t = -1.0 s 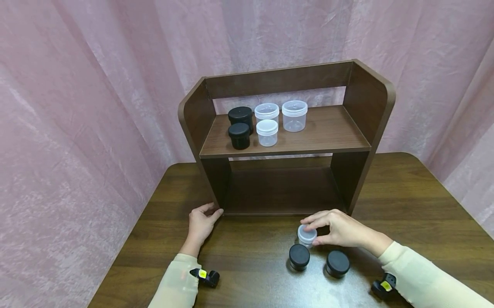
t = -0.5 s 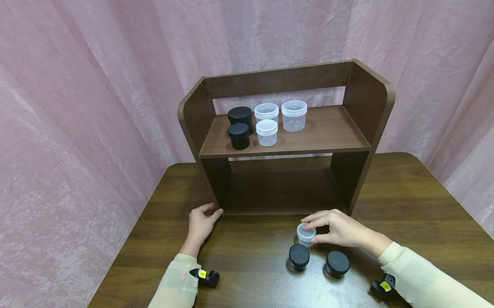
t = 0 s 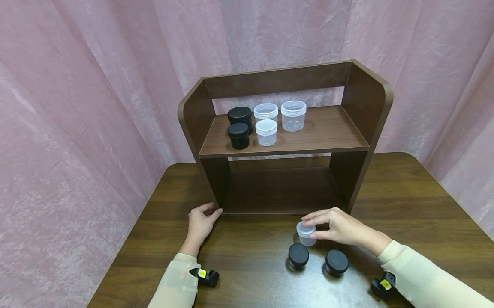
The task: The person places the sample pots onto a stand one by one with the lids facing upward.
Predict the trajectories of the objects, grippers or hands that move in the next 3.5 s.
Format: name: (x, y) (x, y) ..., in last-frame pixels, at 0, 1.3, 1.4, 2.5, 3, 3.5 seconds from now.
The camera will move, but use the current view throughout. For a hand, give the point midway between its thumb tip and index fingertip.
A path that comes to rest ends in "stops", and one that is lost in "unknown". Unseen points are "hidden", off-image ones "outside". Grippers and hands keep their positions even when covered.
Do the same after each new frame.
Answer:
small clear plastic pot: (306, 233) (309, 215) (309, 214) (313, 182) (313, 164) (308, 143)
right hand: (304, 230) (308, 211) (309, 209) (313, 177) (314, 160) (311, 140)

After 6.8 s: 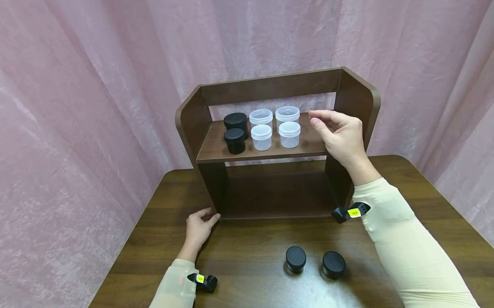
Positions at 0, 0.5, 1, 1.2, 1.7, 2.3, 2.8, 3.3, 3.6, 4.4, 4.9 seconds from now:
small black plastic pot: (333, 264) (333, 264) (333, 264) (333, 264) (333, 264) (333, 264) (333, 264) (330, 252) (328, 242) (326, 236) (325, 233)
right hand: (308, 118) (314, 143) (322, 194) (325, 205) (321, 232) (328, 259) (329, 265) (325, 252) (323, 243) (320, 235) (319, 233)

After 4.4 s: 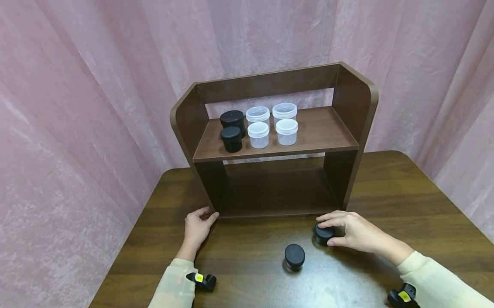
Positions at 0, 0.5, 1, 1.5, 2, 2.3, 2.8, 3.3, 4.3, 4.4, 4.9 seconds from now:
small black plastic pot: (325, 234) (324, 231) (322, 230) (322, 224) (324, 209) (325, 197) (325, 181) (320, 154) (311, 124) stops
right hand: (319, 233) (318, 231) (318, 227) (319, 219) (322, 205) (324, 195) (323, 178) (320, 150) (306, 117) stops

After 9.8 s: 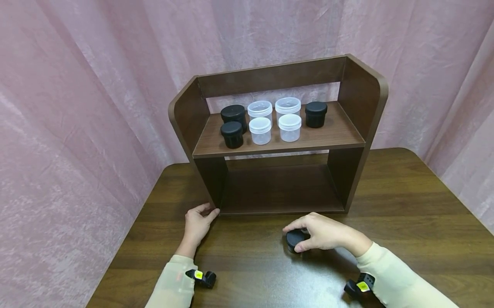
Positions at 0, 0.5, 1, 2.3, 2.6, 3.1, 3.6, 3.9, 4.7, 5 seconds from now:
small black plastic pot: (296, 241) (296, 234) (296, 236) (293, 235) (293, 234) (292, 230) (295, 221) (297, 217) (307, 198) (311, 192)
right hand: (287, 239) (286, 230) (288, 234) (287, 233) (286, 230) (286, 224) (290, 215) (293, 211) (303, 194) (306, 188)

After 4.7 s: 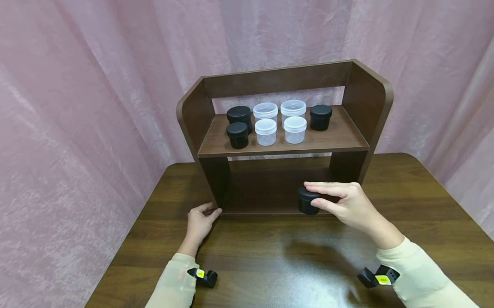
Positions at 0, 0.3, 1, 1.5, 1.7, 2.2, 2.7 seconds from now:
small black plastic pot: (310, 199) (315, 194) (325, 171) (327, 140) (326, 136) (326, 134) (323, 130)
right hand: (307, 196) (311, 189) (321, 165) (326, 137) (323, 131) (320, 127) (317, 124)

